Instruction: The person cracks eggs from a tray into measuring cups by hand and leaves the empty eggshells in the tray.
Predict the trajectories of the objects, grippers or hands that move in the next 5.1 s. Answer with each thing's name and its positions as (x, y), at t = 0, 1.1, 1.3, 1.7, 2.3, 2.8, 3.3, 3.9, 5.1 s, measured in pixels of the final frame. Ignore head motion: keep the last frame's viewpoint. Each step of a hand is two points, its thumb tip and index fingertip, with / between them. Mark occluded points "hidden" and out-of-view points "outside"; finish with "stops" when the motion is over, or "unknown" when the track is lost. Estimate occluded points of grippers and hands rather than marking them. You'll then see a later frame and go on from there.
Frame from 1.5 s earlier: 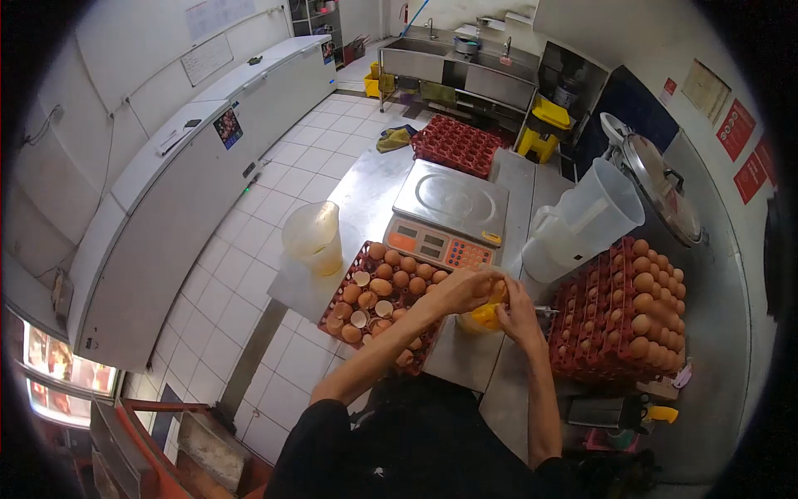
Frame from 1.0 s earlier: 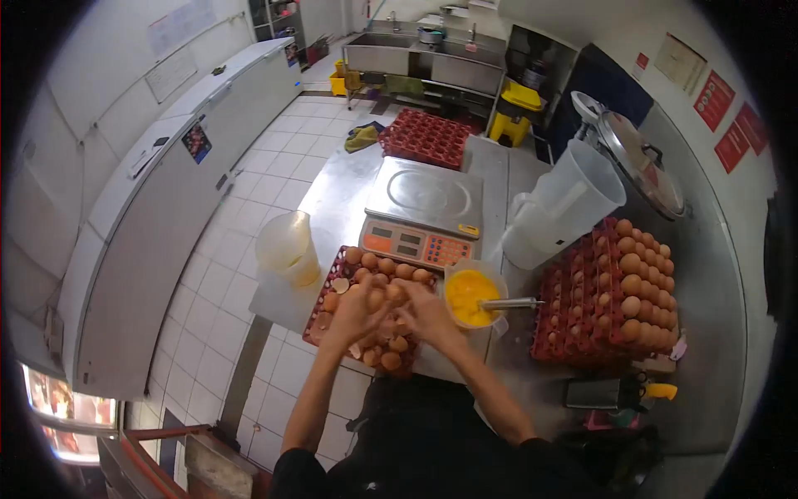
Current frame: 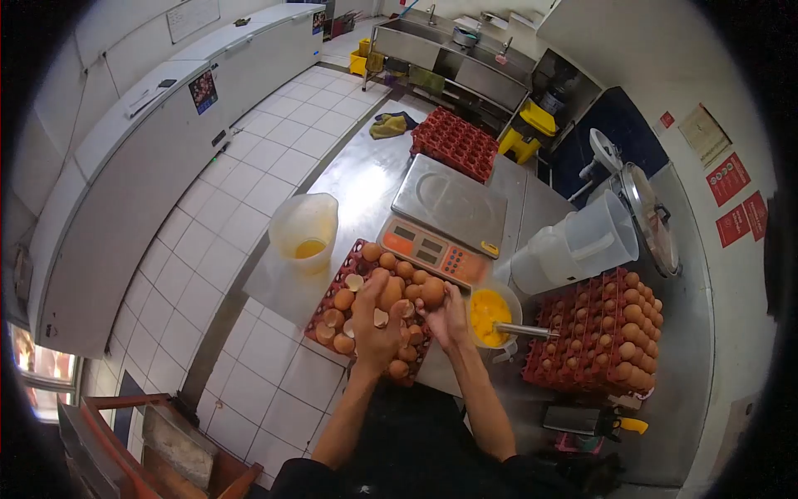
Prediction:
brown egg: (390, 293) (285, 210) (291, 214) (310, 244) (341, 291) (367, 327) (377, 324) (319, 210) (275, 218)
brown egg: (433, 292) (312, 200) (313, 208) (301, 213) (400, 298) hidden hidden hidden hidden
brown egg: (430, 301) (430, 301) (430, 301) (430, 301) (430, 301) (430, 301) (433, 298) (368, 227) (297, 217)
left hand: (404, 302)/(389, 275) (301, 210)/(301, 194) (308, 214)/(309, 195) (293, 217)/(298, 200) (392, 300)/(388, 286) (388, 327)/(383, 315) (387, 333)/(380, 310) (335, 220)/(311, 187) (288, 222)/(296, 206)
right hand: (447, 281)/(428, 275) (307, 210)/(306, 200) (309, 220)/(303, 202) (305, 222)/(293, 205) (397, 311)/(401, 285) (426, 309)/(440, 295) (430, 292)/(442, 279) (382, 216)/(362, 210) (296, 232)/(300, 207)

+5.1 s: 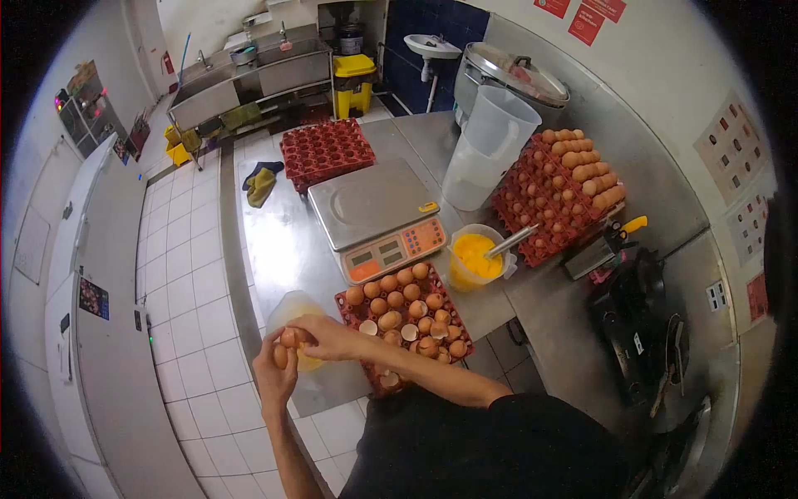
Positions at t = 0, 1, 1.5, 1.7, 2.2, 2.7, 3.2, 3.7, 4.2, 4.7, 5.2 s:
brown egg: (281, 356) (381, 337) (394, 328) (356, 309) (282, 326) (277, 347) (309, 353) (341, 356) (371, 359) (341, 324) (286, 325)
brown egg: (411, 292) (411, 292) (416, 284) (399, 273) (303, 311) (294, 330) (293, 323) (405, 316) hidden hidden hidden
brown egg: (395, 299) (395, 299) (395, 299) (395, 299) (395, 299) (395, 299) (395, 299) (395, 299) (395, 300) (378, 287) (302, 312)
left hand: (292, 347)/(283, 331) (395, 329)/(379, 318) (404, 328)/(387, 314) (378, 311)/(349, 295) (293, 328)/(269, 315) (292, 342)/(285, 324) (277, 338)/(275, 315) (403, 332)/(392, 311) (376, 353)/(367, 349) (361, 322)/(336, 307) (299, 327)/(273, 314)
right hand: (305, 347)/(286, 327) (418, 297)/(421, 276) (415, 278)/(417, 267) (408, 267)/(394, 268) (307, 299)/(297, 304) (294, 343)/(286, 323) (300, 333)/(279, 310) (419, 331)/(403, 305) (386, 299)/(394, 281) (389, 280)/(370, 276) (306, 303)/(292, 304)

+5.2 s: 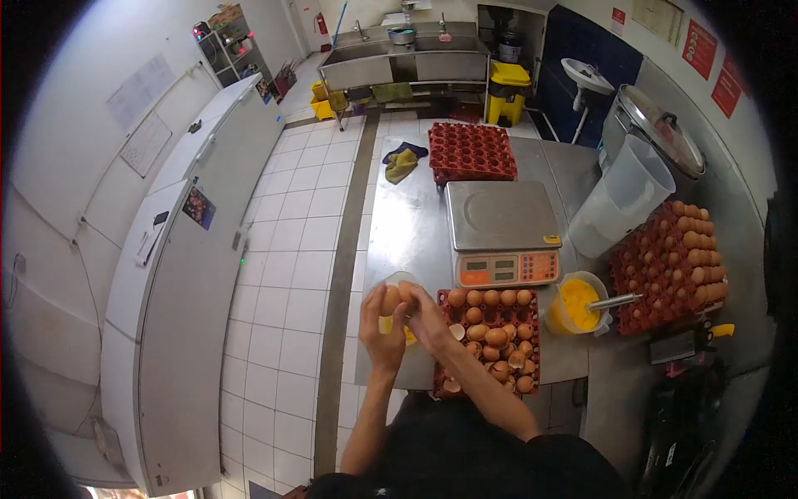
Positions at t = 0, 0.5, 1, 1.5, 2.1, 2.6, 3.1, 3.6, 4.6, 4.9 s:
brown egg: (389, 299) (392, 296) (389, 297) (468, 336) hidden hidden hidden hidden hidden hidden
brown egg: (407, 293) (413, 300) (412, 300) (494, 346) (538, 349) (487, 302) (414, 303) (415, 300) (497, 373) (510, 372)
brown egg: (474, 314) (474, 314) (474, 314) (474, 314) (475, 315) (442, 296) (396, 301) (392, 299) (480, 366) hidden
left hand: (400, 306)/(381, 286) (384, 296)/(382, 281) (386, 310)/(385, 290) (468, 347)/(467, 318) (484, 316)/(472, 301) (455, 304)/(434, 291) (399, 309)/(378, 297) (393, 308)/(386, 288) (475, 374)/(472, 358) (477, 344)/(476, 332)
right hand: (414, 287)/(400, 283) (394, 309)/(393, 280) (403, 305)/(392, 281) (475, 348)/(484, 325) (524, 343)/(531, 345) (499, 294)/(482, 286) (419, 290)/(403, 286) (399, 308)/(395, 289) (484, 378)/(490, 353) (502, 373)/(509, 350)

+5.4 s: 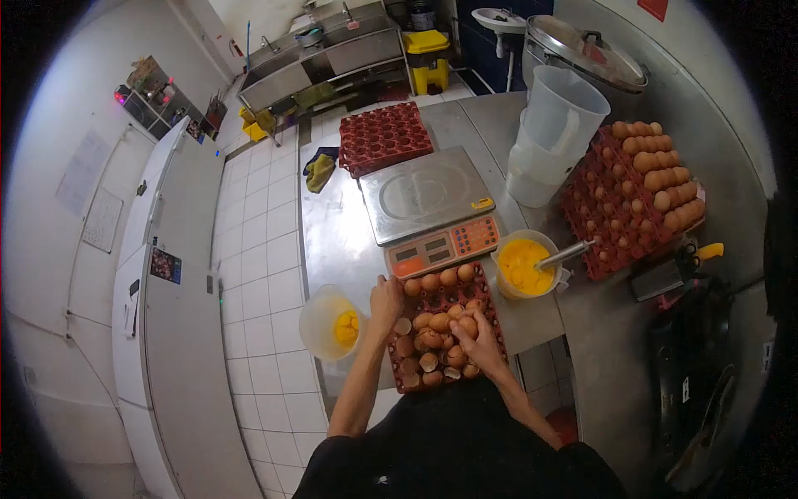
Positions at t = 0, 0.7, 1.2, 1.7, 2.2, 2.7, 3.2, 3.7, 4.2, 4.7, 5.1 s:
brown egg: (468, 327) (345, 316) (332, 320) (316, 326) (324, 321) (451, 343) hidden hidden hidden hidden hidden
brown egg: (393, 287) (301, 331) (307, 342) (302, 340) (311, 327) (422, 351) (368, 351) (279, 330) (287, 326) (313, 324) (311, 316)
brown egg: (413, 287) (413, 287) (413, 287) (413, 287) (413, 287) (413, 287) (410, 286) (353, 284) (327, 313) (339, 318) (335, 315)
left hand: (400, 291)/(394, 281) (312, 335)/(286, 330) (315, 340)/(298, 323) (316, 339)/(306, 318) (314, 338)/(307, 316) (439, 352)/(429, 335) (368, 356)/(366, 339) (299, 336)/(265, 318) (305, 328)/(277, 315) (316, 328)/(311, 309) (315, 327)/(309, 305)
right hand: (453, 325)/(462, 317) (347, 310)/(332, 305) (330, 311)/(332, 304) (321, 339)/(313, 315) (330, 331)/(309, 311) (457, 349)/(461, 324) (411, 296)/(394, 275) (349, 277)/(342, 281) (326, 303)/(320, 305) (318, 334)/(319, 309) (322, 327)/(310, 301)

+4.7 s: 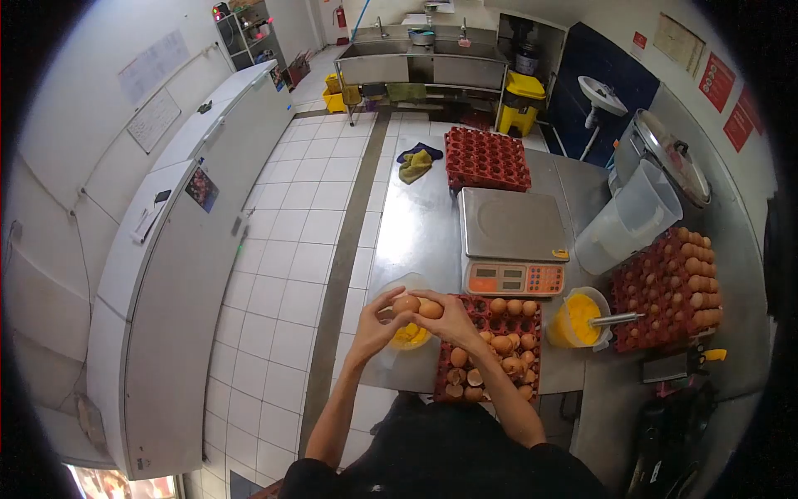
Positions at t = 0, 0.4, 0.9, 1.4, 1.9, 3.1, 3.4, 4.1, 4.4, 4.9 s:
brown egg: (405, 306) (408, 297) (450, 315) (495, 353) hidden hidden hidden hidden hidden hidden
brown egg: (430, 308) (430, 304) (468, 324) (524, 368) (535, 371) (424, 304) (415, 305) (407, 300) (461, 334) hidden
brown egg: (497, 306) (497, 306) (497, 306) (497, 306) (500, 302) (405, 304) (393, 315) (423, 335) (438, 344) (471, 357)
left hand: (410, 311)/(404, 290) (406, 309)/(405, 286) (441, 330)/(449, 302) (492, 353)/(490, 340) (501, 309)/(507, 298) (413, 308)/(393, 299) (410, 317)/(403, 293) (390, 320)/(397, 297) (455, 344)/(449, 321) (487, 357)/(482, 345)
right hand: (409, 317)/(412, 293) (416, 311)/(413, 282) (453, 328)/(455, 300) (511, 365)/(520, 356) (524, 364)/(524, 366) (432, 293)/(419, 288) (408, 313)/(406, 299) (411, 319)/(402, 288) (464, 349)/(466, 318) (520, 333)/(528, 316)

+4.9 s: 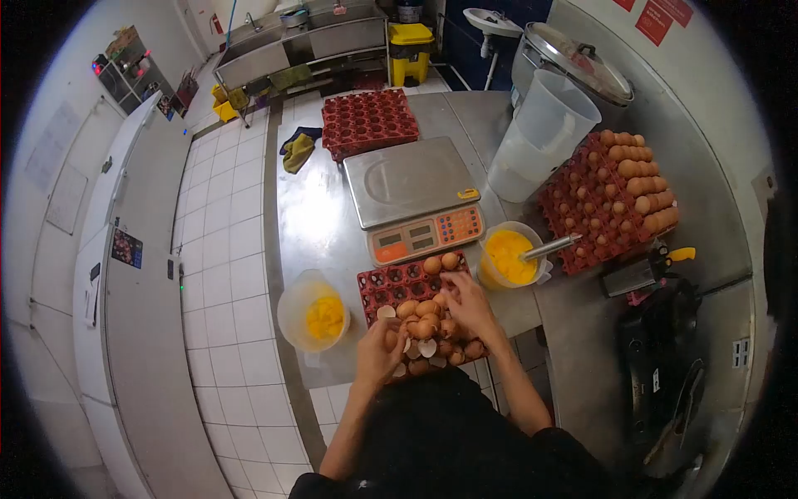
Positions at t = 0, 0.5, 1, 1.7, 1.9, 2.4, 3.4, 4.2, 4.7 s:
brown egg: (390, 338) (374, 339) (282, 319) (293, 314) (304, 308) (299, 302) hidden hidden hidden
brown egg: (431, 264) (432, 267) (339, 293) (318, 307) (326, 307) (323, 302) (487, 314) (443, 274) (337, 295)
brown egg: (450, 261) (450, 261) (450, 261) (450, 261) (450, 261) (450, 261) (451, 261) (401, 249) (317, 298)
left hand: (407, 333)/(398, 322) (382, 344)/(367, 327) (299, 322)/(265, 309) (287, 316)/(277, 299) (301, 316)/(296, 300) (299, 319)/(297, 299) (459, 280)/(464, 263) (425, 266)/(410, 241) (318, 309)/(295, 293)
right hand: (439, 295)/(443, 275) (430, 272)/(426, 256) (348, 279)/(329, 275) (309, 308)/(306, 293) (310, 319)/(307, 296) (315, 311)/(304, 287) (474, 313)/(478, 301) (458, 265)/(442, 259) (342, 283)/(327, 276)

